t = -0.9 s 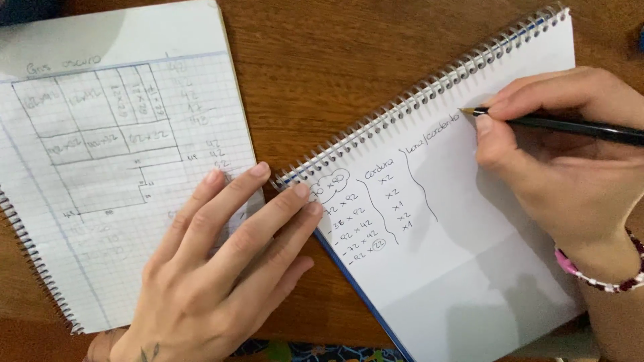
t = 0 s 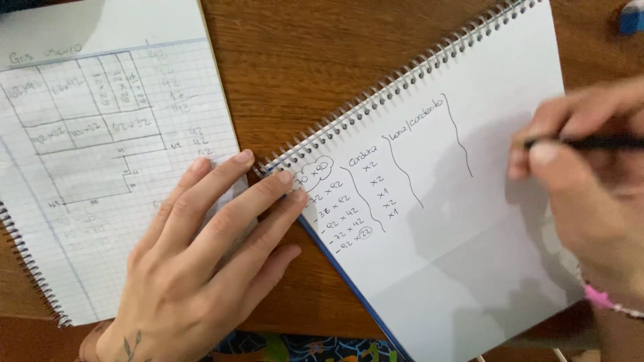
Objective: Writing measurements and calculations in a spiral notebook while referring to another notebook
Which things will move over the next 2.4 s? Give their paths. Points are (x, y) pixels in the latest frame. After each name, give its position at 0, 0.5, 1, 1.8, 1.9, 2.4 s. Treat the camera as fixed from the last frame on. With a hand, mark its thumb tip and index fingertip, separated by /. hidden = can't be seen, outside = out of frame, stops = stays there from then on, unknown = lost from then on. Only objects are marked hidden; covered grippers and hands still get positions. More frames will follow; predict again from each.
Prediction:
black ballpoint pen: (596, 143) (551, 93) (541, 95) (550, 85) (548, 91) (553, 89)
right hand: (532, 142)/(571, 129) (468, 97)/(486, 91) (466, 92)/(480, 88) (479, 87)/(502, 81) (479, 89)/(500, 85) (482, 89)/(504, 82)

